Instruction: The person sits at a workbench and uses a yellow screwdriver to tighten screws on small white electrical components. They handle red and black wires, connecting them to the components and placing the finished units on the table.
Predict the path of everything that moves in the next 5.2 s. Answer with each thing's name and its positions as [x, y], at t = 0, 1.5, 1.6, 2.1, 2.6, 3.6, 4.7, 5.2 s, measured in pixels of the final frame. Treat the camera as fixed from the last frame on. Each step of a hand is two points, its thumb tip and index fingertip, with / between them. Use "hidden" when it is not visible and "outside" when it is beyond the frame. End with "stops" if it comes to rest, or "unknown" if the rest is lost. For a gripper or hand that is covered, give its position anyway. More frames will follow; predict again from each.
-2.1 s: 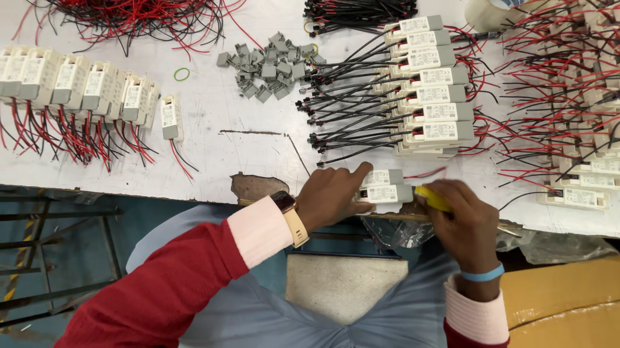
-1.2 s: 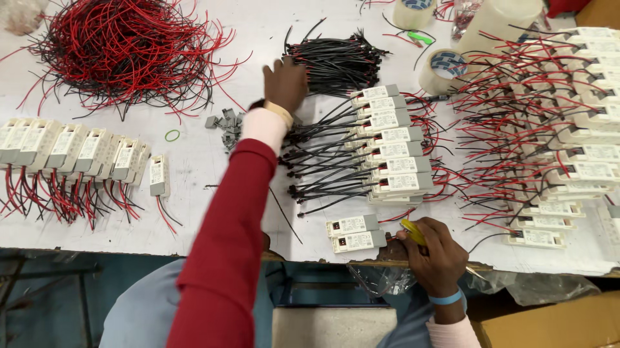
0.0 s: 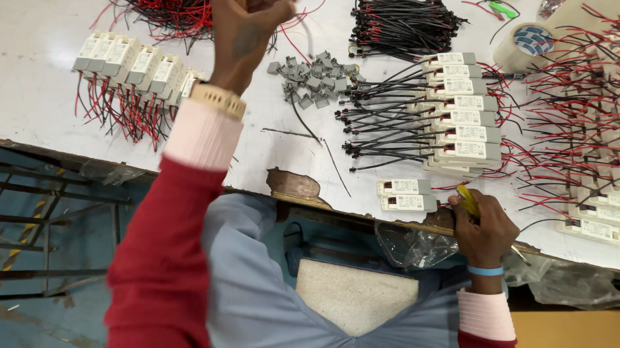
yellow screwdriver: [471, 204] [441, 203] [439, 207] [490, 204] [449, 178] [433, 176] [429, 176] [438, 181]
black connector cable: [306, 29] [391, 159] [391, 162] [335, 191] [336, 187] [333, 185] [334, 181] [335, 189]
left hand: [288, 5]/[280, 8] [402, 186]/[400, 189] [399, 187]/[399, 190] [374, 205]/[371, 203] [370, 202]/[363, 203] [370, 202]/[364, 203] [371, 206]/[366, 208] [373, 203]/[364, 203]
right hand: [453, 195]/[467, 195] [421, 190]/[416, 192] [419, 196]/[414, 199] [541, 205]/[484, 218] [490, 160]/[448, 195] [461, 156]/[436, 194] [448, 158]/[431, 194] [468, 169]/[437, 199]

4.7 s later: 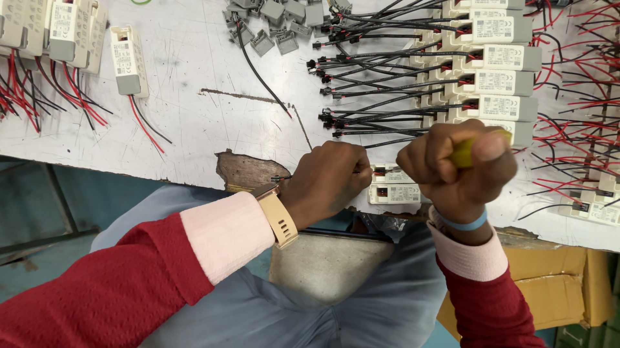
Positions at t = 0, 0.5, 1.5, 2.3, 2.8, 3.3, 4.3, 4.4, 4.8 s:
yellow screwdriver: [460, 155] [473, 160] [594, 308] [534, 210] [611, 251] [507, 227] [469, 229] [468, 224] [493, 210]
black connector cable: [321, 174] [322, 183] [317, 201] stops
black connector cable: [258, 75] [258, 75] [272, 95] [462, 240] [364, 245] [338, 231] hidden hidden hidden
left hand: [367, 176]/[359, 177] [369, 169]/[357, 168] [273, 83]/[282, 84] [446, 194]/[440, 192] [379, 210]/[375, 204] [373, 214]/[361, 211] [369, 212]/[358, 207] stops
right hand: [503, 136]/[456, 175] [529, 154]/[462, 179] [588, 318]/[532, 317] [489, 179]/[471, 172] outside/[564, 272] [534, 221]/[486, 251] [462, 246]/[446, 248] [458, 244]/[445, 246] [491, 214]/[473, 236]

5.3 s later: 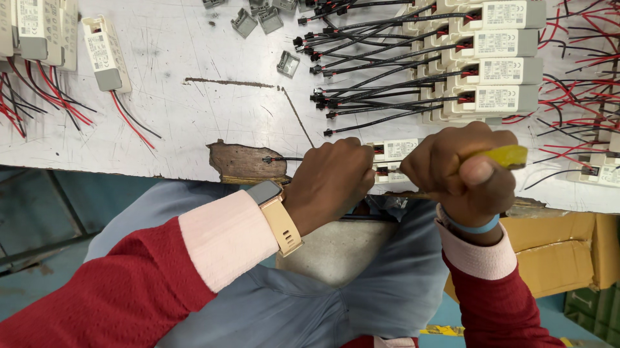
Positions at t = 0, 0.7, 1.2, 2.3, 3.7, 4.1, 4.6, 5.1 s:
yellow screwdriver: [489, 159] [481, 157] [498, 159] [425, 171] [440, 195] [544, 223] outside outside
white and grey LED driver: [398, 149] [398, 149] [398, 149] [442, 128] [417, 150] [509, 175] outside outside
white and grey LED driver: [397, 172] [397, 172] [397, 172] [426, 154] [406, 171] [490, 195] outside outside
black connector cable: [313, 158] [313, 158] [313, 158] [361, 152] [344, 204] [421, 259] outside outside
black connector cable: hidden [316, 173] [317, 173] hidden [327, 167] [391, 169] outside outside
left hand: [371, 173]/[356, 173] [367, 176]/[355, 175] [368, 172]/[355, 170] [397, 175]/[408, 129] [352, 160]/[370, 156] [359, 148]/[378, 138] [370, 116]/[364, 76] [365, 117]/[363, 89]
right hand: [486, 161]/[468, 188] [469, 165]/[457, 187] [490, 163]/[471, 186] [428, 175]/[420, 147] [401, 189]/[441, 165] [501, 213]/[562, 178] outside outside

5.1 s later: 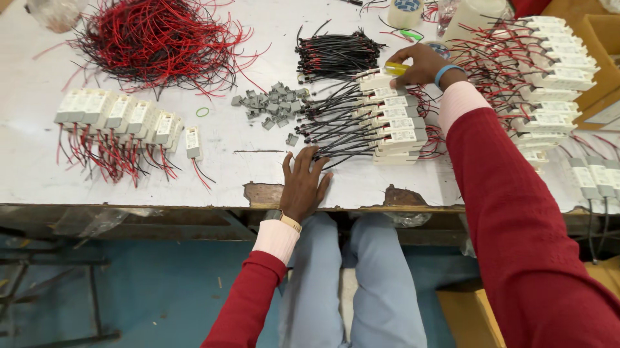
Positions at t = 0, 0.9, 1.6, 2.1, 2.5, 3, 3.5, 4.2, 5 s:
yellow screwdriver: [398, 69] [391, 57] [357, 174] [357, 179] [340, 193] [361, 180] [355, 182] [350, 187] [370, 207]
white and grey LED driver: [193, 142] [193, 142] [184, 139] [304, 184] [324, 191] [350, 180] [345, 178] [338, 184] [340, 181]
black connector cable: hidden hidden hidden hidden hidden hidden [319, 78] [231, 179] [301, 205]
left hand: [331, 175]/[326, 160] [333, 175]/[328, 160] [202, 154]/[185, 140] [301, 204]/[289, 182] [341, 216]/[320, 185] [284, 147]/[285, 141] [315, 86]/[311, 83] [207, 188]/[204, 184] [309, 202]/[308, 198]
right hand: [393, 89]/[392, 68] [381, 68]/[393, 58] [346, 178]/[354, 172] [347, 183]/[356, 176] [326, 204]/[332, 184] [374, 196]/[351, 172] [364, 192]/[347, 170] [361, 195]/[344, 176] [348, 201]/[351, 195]

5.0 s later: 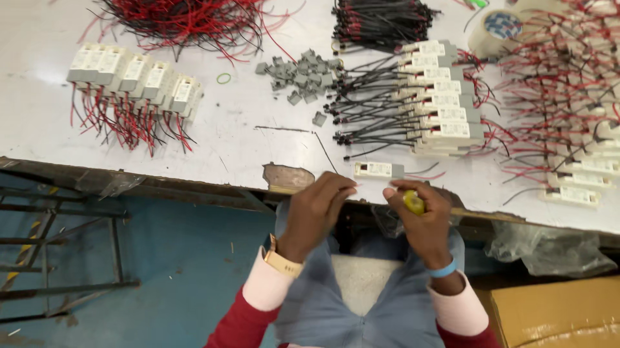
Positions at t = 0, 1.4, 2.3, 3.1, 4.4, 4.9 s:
yellow screwdriver: [415, 202] [402, 216] [442, 153] [442, 146] [443, 148] [465, 199]
white and grey LED driver: [379, 170] [379, 170] [379, 170] [379, 170] [379, 170] [406, 184]
black connector cable: [339, 193] [368, 209] [329, 187] [330, 188] [338, 181] [347, 180]
left hand: [348, 191]/[347, 187] [370, 205]/[369, 200] [365, 180]/[363, 178] [368, 182]/[365, 183] [372, 185]/[366, 188] [380, 186]/[384, 176]
right hand: [390, 192]/[394, 184] [384, 206]/[383, 209] [453, 125]/[429, 161] [430, 119]/[420, 156] [423, 126]/[421, 156] [451, 194]/[461, 194]

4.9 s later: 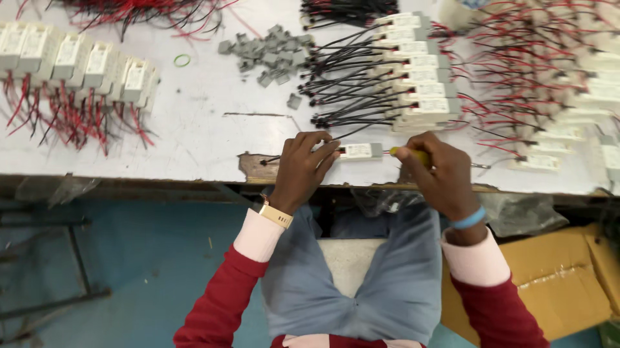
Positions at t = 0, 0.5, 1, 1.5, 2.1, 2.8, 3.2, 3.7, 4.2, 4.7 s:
yellow screwdriver: [414, 156] [403, 143] [407, 136] [419, 135] stops
white and grey LED driver: [358, 151] [354, 161] [358, 156] [360, 149] [361, 144] [365, 142] [358, 149] [350, 145] [347, 147] [345, 149]
white and grey LED driver with black cable: hidden outside outside outside outside outside outside outside outside [416, 77]
left hand: [333, 156]/[336, 145] [328, 157]/[328, 144] [330, 153]/[327, 146] [331, 148]/[328, 142] [332, 143]/[331, 138] [334, 140]/[331, 134] [330, 152]/[328, 145] [332, 156]/[326, 140] stops
right hand: [402, 153]/[411, 151] [408, 154]/[415, 139] [412, 144]/[423, 131] [505, 144]/[517, 140] [592, 135]/[609, 136] outside outside unknown

